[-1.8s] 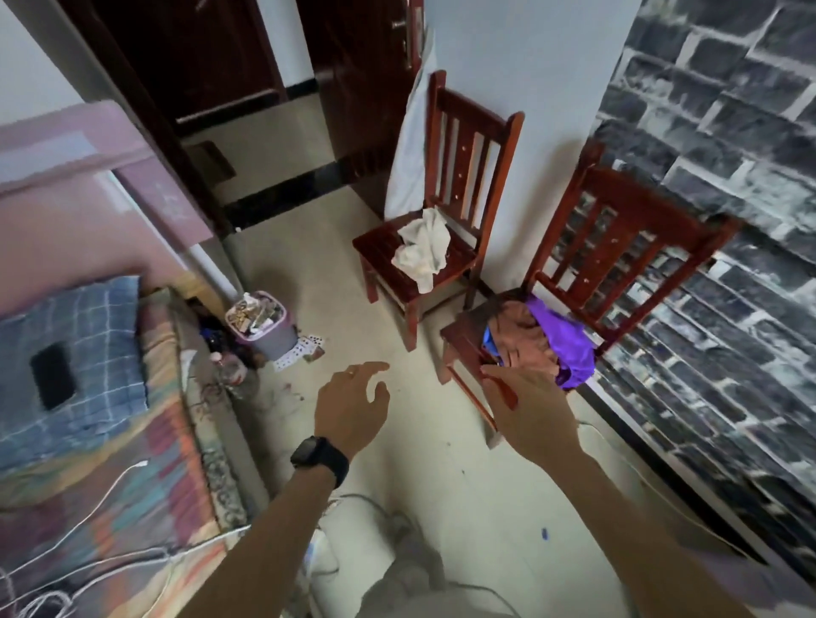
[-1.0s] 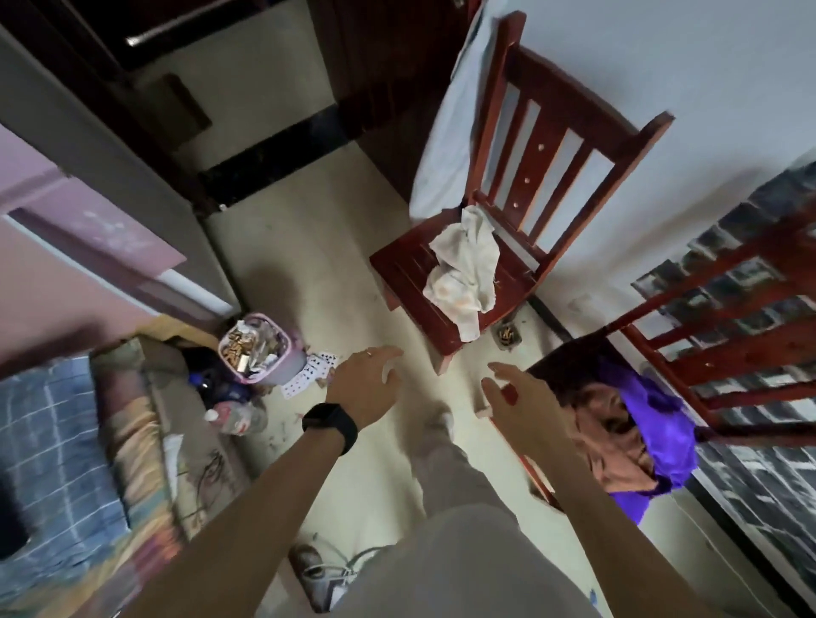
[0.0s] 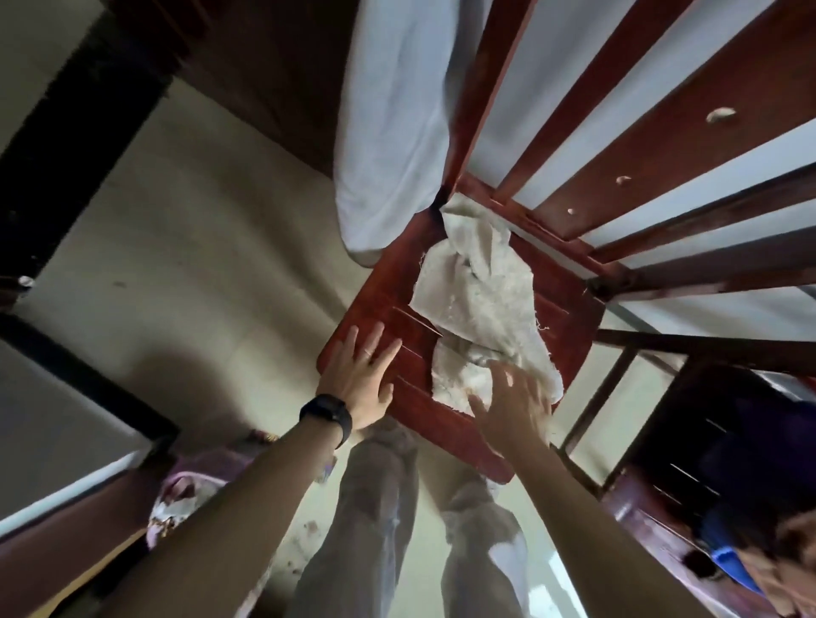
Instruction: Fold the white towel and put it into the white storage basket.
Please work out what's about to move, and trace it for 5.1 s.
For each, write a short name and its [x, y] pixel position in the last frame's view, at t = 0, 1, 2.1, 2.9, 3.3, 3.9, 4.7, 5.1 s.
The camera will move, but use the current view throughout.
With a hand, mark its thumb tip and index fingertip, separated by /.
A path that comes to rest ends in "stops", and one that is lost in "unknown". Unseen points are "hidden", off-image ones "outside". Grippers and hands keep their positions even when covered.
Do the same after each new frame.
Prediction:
white towel with orange leaf pattern: [482, 306] [636, 500] outside outside outside outside [504, 614] [449, 529]
left hand: [390, 385]/[396, 339] outside unknown
right hand: [472, 392]/[489, 368] outside outside unknown

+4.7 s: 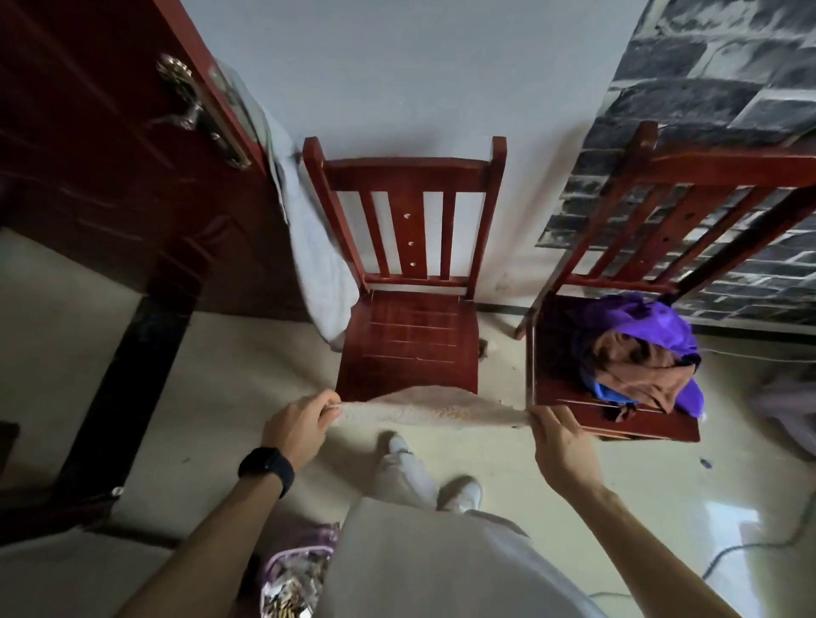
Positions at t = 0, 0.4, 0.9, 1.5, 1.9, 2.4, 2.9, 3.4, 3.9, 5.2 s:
white towel with orange leaf pattern: [431, 408] [403, 391] [405, 338] [411, 350] [411, 349] [414, 348] [415, 353] [409, 346] [398, 349] [400, 347]
left hand: [337, 404]/[337, 401] [330, 348]/[323, 356] [356, 293]/[356, 293] [355, 381]/[349, 384] [358, 381]/[353, 385] [360, 386]/[357, 387] [361, 399]/[350, 406] [350, 377]/[344, 376] [336, 366]/[349, 355] [323, 391]/[332, 385]
right hand: [535, 421]/[530, 414] [497, 366]/[494, 373] [469, 306]/[469, 304] [451, 394]/[462, 400] [457, 399]/[463, 400] [471, 392]/[474, 400] [463, 406]/[473, 412] [475, 391]/[482, 392] [465, 377]/[467, 362] [468, 413]/[460, 396]

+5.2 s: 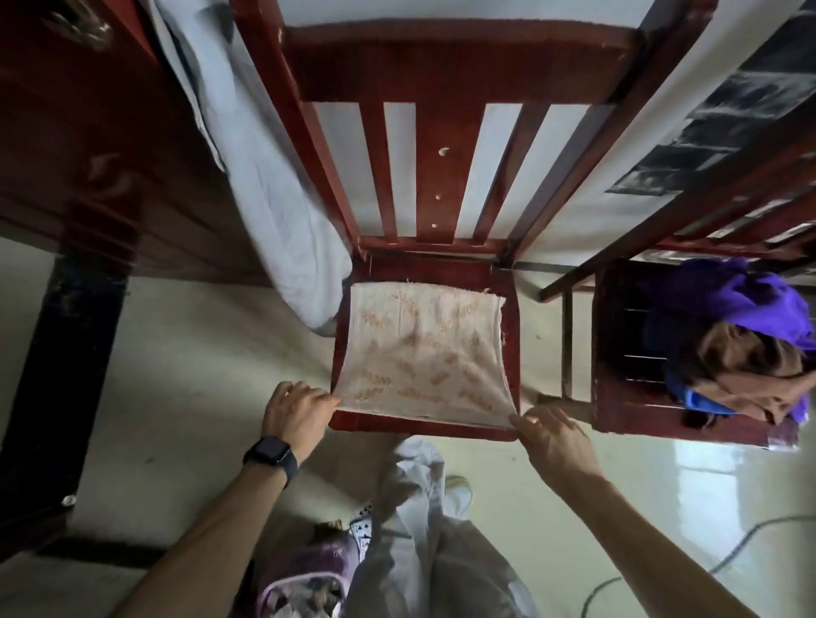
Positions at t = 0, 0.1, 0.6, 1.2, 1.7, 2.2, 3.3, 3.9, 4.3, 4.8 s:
white towel with orange leaf pattern: [423, 354] [422, 375] [424, 368] [425, 361] [425, 358] [428, 362] [435, 355] [430, 383] [430, 356] [431, 351]
left hand: [315, 426]/[327, 417] [319, 448]/[327, 442] [352, 364]/[348, 360] [366, 312]/[361, 319] [373, 308]/[363, 304] [399, 362]/[391, 325] [402, 419]/[395, 425] [394, 426]/[391, 424] [397, 348]/[390, 360] [396, 314]/[391, 329]
right hand: [526, 448]/[515, 426] [514, 462]/[509, 451] [507, 403]/[505, 409] [503, 341]/[503, 348] [500, 348]/[511, 352] [458, 367]/[474, 338] [469, 428]/[473, 428] [472, 448]/[469, 442] [460, 340]/[462, 346] [466, 311]/[468, 330]

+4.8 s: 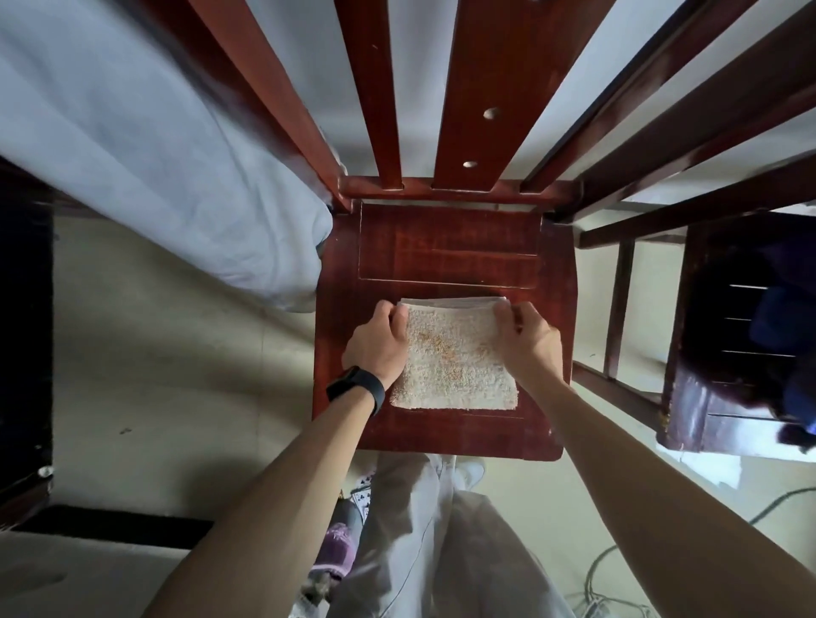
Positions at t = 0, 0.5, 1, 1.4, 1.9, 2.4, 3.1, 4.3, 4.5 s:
white towel with orange leaf pattern: [453, 354] [452, 354] [445, 343] [446, 350] [477, 369] outside hidden hidden hidden
left hand: [401, 302]/[395, 318] [402, 317]/[387, 314] [434, 367]/[425, 316] [421, 348]/[387, 306] [433, 339]/[415, 346] outside unknown
right hand: [506, 297]/[504, 320] [522, 312]/[528, 319] [460, 342]/[474, 301] [488, 337]/[526, 310] [520, 351]/[521, 351] outside unknown

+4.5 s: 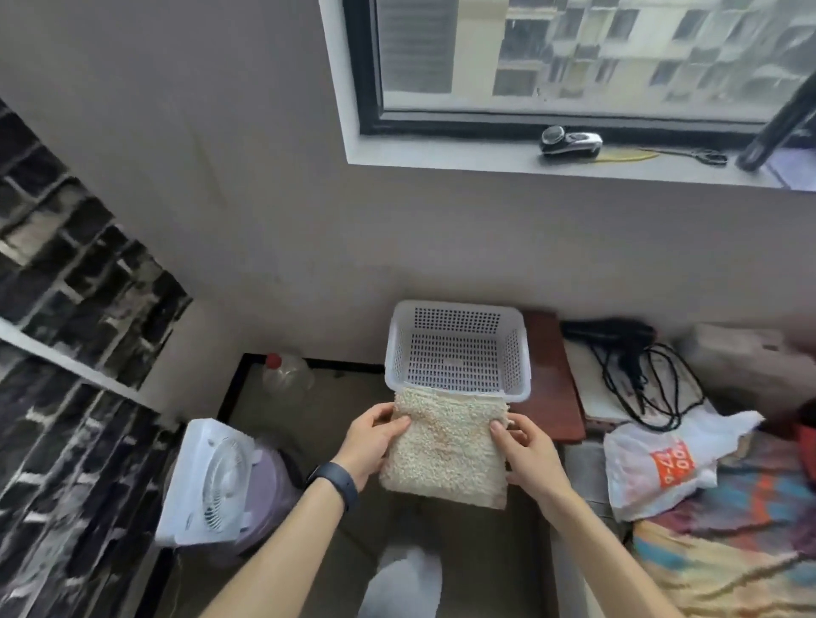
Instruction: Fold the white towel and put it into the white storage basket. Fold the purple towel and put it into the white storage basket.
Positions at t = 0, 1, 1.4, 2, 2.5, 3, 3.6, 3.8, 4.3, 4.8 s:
white towel with orange leaf pattern: [447, 446] [434, 324] [436, 331] [440, 333] [434, 339] hidden hidden hidden hidden hidden
left hand: [408, 418]/[408, 408] [403, 332]/[398, 312] [426, 371]/[427, 331] [427, 366]/[424, 336] [349, 458]/[327, 449] outside unknown
right hand: [490, 424]/[487, 421] [463, 348]/[479, 345] [444, 357]/[453, 334] [459, 364]/[458, 342] [386, 407]/[374, 408] outside outside outside outside outside

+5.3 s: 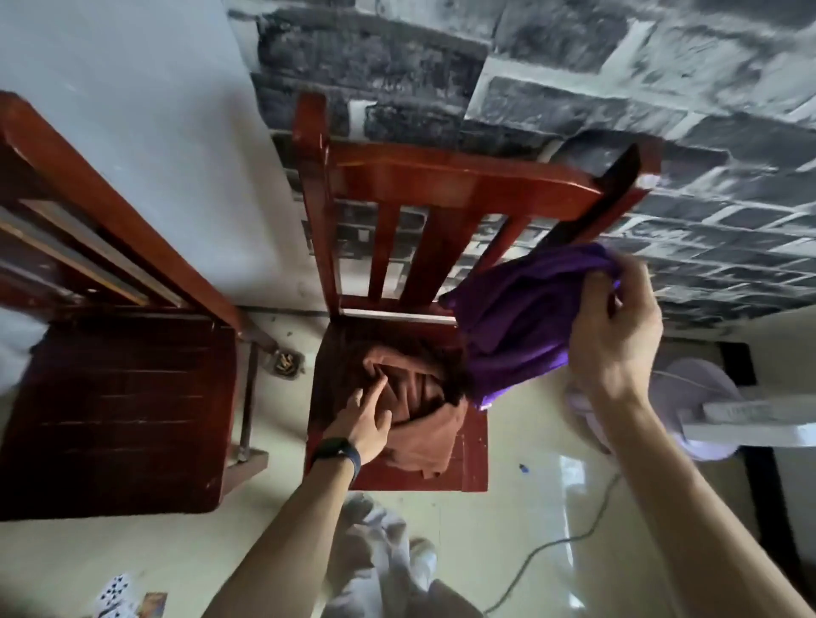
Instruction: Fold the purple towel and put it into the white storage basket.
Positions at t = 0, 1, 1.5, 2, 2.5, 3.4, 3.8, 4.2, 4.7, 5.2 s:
purple towel: [523, 319] outside [304, 592] [172, 580] [126, 561] [9, 494] outside outside [27, 547] [121, 421]
left hand: [390, 414]/[388, 378] outside/[406, 614] outside outside outside outside outside outside outside outside
right hand: [603, 277]/[588, 262] outside outside outside [243, 587]/[261, 607] [221, 488]/[217, 451] [150, 480]/[139, 437] [140, 591]/[130, 563] [138, 495]/[133, 478] [198, 350]/[215, 331]

